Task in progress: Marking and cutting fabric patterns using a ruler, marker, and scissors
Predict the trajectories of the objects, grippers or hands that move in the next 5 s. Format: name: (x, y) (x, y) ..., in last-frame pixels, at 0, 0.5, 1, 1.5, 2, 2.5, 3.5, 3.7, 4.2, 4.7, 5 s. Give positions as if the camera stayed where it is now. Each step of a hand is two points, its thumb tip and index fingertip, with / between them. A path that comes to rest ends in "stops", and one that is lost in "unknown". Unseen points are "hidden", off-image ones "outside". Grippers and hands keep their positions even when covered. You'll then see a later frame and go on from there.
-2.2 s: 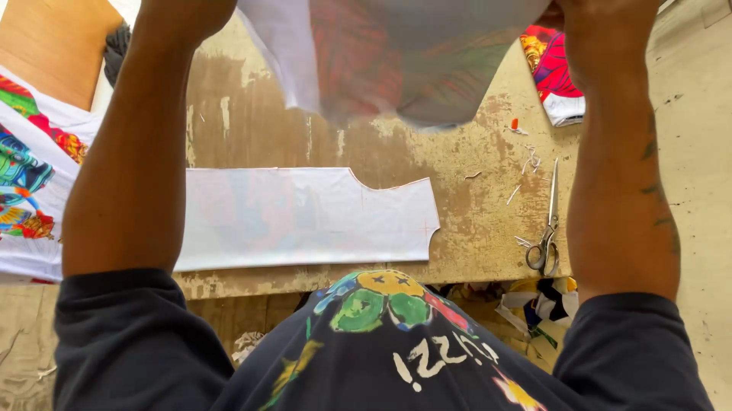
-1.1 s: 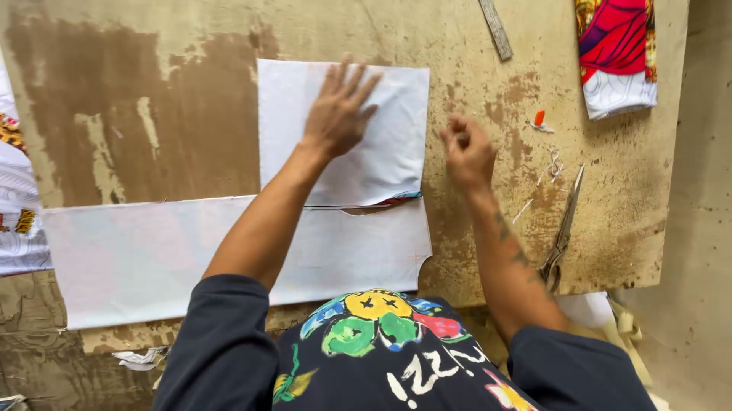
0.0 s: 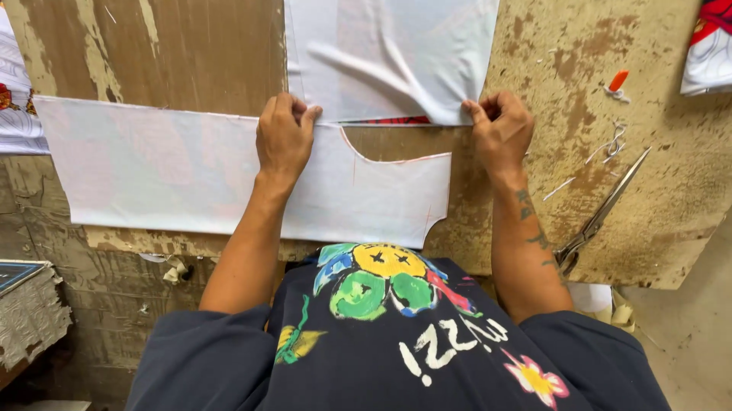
folded rectangular white fabric piece: (387, 48) (389, 45) (399, 23) outside stops
left hand: (319, 107)/(302, 112) (309, 112)/(299, 108) outside (371, 37)/outside outside (433, 2)/outside outside (437, 1)/outside stops
right hand: (461, 100)/(482, 109) (465, 107)/(489, 105) (454, 73)/(484, 33) outside outside outside outside outside stops

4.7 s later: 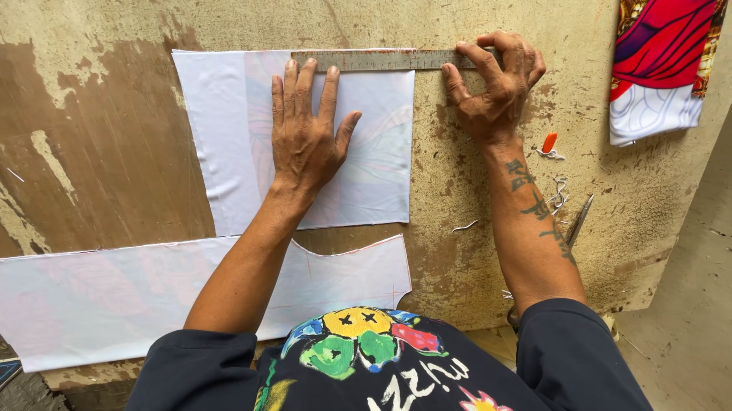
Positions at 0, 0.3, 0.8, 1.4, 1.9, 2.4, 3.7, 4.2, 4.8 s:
metal ruler: (400, 60) (399, 60) (403, 76) (403, 76) (403, 76) (403, 76) (373, 158) (369, 142) (373, 144)
orange tailor's chalk: (549, 143) (549, 143) (521, 134) (483, 123) (550, 105) (620, 86) (445, 188) (425, 164) (494, 166)
left hand: (359, 109)/(333, 70) (360, 111)/(333, 69) (328, 78)/(328, 69) (319, 76)/(292, 47) unknown
right hand: (447, 66)/(459, 50) (447, 65)/(458, 48) (529, 109)/(554, 88) (477, 125)/(476, 118) (324, 82)/(307, 81) (616, 90)/(612, 73) (440, 185)/(433, 192) (420, 173)/(425, 163) (391, 167)/(386, 166)

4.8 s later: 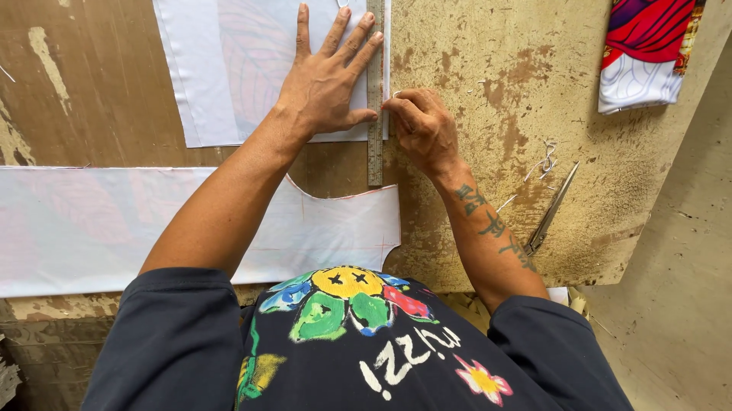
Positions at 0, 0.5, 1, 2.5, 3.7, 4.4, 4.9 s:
long white shirt body panel: (172, 231) (172, 231) (203, 246) (193, 144) (183, 144) (176, 147) (186, 140)
metal ruler: (375, 82) (422, 77) (452, 107) stops
orange tailor's chalk: (488, 122) (539, 131) stops
left hand: (377, 118)/(381, 33) (435, 117)/(440, 41) (236, 183)/(230, 173) (284, 178)/(241, 139) (181, 128)/(140, 100) (194, 115)/(145, 89) (179, 113)/(153, 77)
right hand: (391, 108)/(386, 106) (483, 183)/(505, 162) (402, 203)/(403, 191) (352, 195)/(369, 165) (346, 211)/(345, 210) (354, 190)/(372, 163) (351, 193)/(367, 163)

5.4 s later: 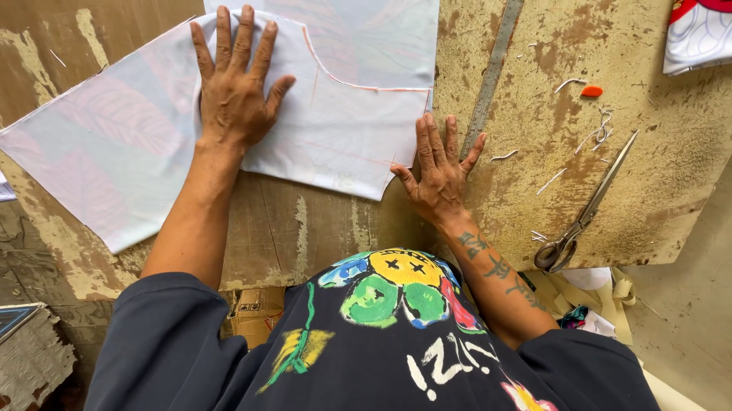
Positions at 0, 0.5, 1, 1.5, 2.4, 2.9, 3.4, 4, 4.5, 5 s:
long white shirt body panel: (217, 108) (216, 108) (212, 107) (206, 96) (196, 77) (195, 75) (176, 71) stops
orange tailor's chalk: (591, 91) (591, 91) (591, 91) (591, 91) (591, 91) (591, 91) (588, 92) (411, 72) (303, 22) outside
left hand: (295, 75)/(274, 22) (237, 21)/outside (196, 6)/outside unknown
right hand: (390, 167)/(420, 122) (383, 164)/(408, 123) (384, 162)/(408, 122) (385, 162)/(409, 123) (383, 163)/(409, 123) (386, 164)/(422, 121) (589, 104)/(603, 81) (408, 78)/(413, 75) (307, 23)/(314, 33) outside

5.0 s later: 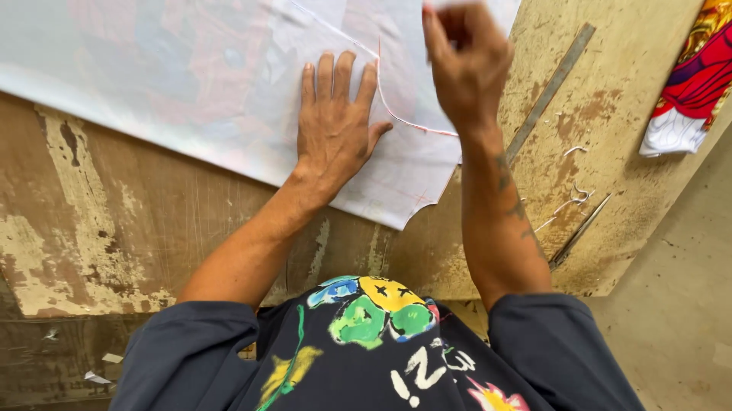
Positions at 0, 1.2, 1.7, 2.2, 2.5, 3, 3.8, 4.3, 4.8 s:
metal ruler: (540, 108) (540, 108) (540, 108) (533, 154) (381, 80) (352, 58) (344, 51) (344, 49) (351, 32)
orange tailor's chalk: (427, 10) (469, 137) hidden hidden hidden (381, 198) (393, 65) (368, 22) outside
left hand: (387, 126)/(369, 64) (443, 180)/(448, 142) (400, 126)/(405, 102) (356, 89)/(362, 63) (349, 61)/(359, 35) (340, 84)/(383, 23) (336, 72)/outside (337, 74)/outside (339, 71)/outside
right hand: (421, 17)/(428, 34) (466, 136)/(467, 134) (539, 158)/(544, 169) (494, 172)/(503, 173) (356, 120)/(355, 137) (390, 182)/(390, 169) (388, 68)/(388, 69) (368, 20)/(379, 28) (377, 9)/(379, 17)

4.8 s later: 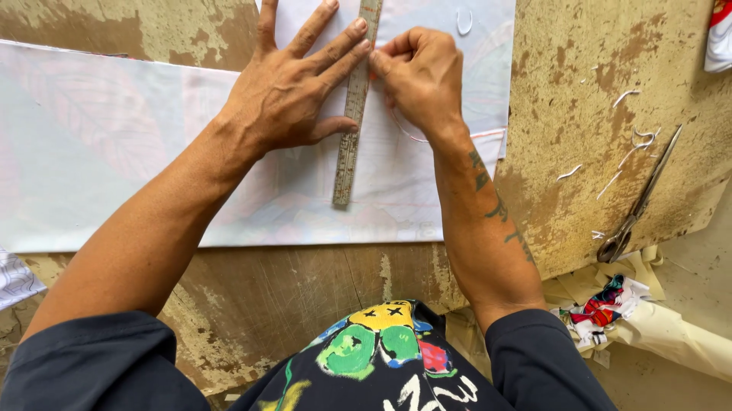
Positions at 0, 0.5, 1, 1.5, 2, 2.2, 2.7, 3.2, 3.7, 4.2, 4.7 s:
folded rectangular white fabric piece: (395, 23) (395, 23) (395, 23) (395, 23) (395, 23) (404, 55) (504, 170) (517, 191) (535, 223) stops
long white shirt body panel: (223, 158) (223, 158) (223, 158) (223, 158) (223, 158) (223, 158) (339, 270) (396, 296) stops
metal ruler: (358, 94) (357, 27) outside outside hidden hidden hidden hidden hidden hidden hidden
orange tailor's chalk: (375, 51) (383, 16) outside outside (529, 48) (513, 84) (601, 208) (600, 215) (515, 260) (499, 252) (498, 233)
left hand: (357, 129)/(367, 40) (365, 39)/outside (391, 12)/outside (387, 9)/outside unknown
right hand: (372, 53)/(378, 60) outside outside outside (539, 42)/(534, 30) (522, 87)/(517, 70) (598, 214)/(598, 207) (598, 218)/(601, 217) (515, 265)/(515, 258) (497, 254)/(504, 253) (496, 234)/(502, 234)

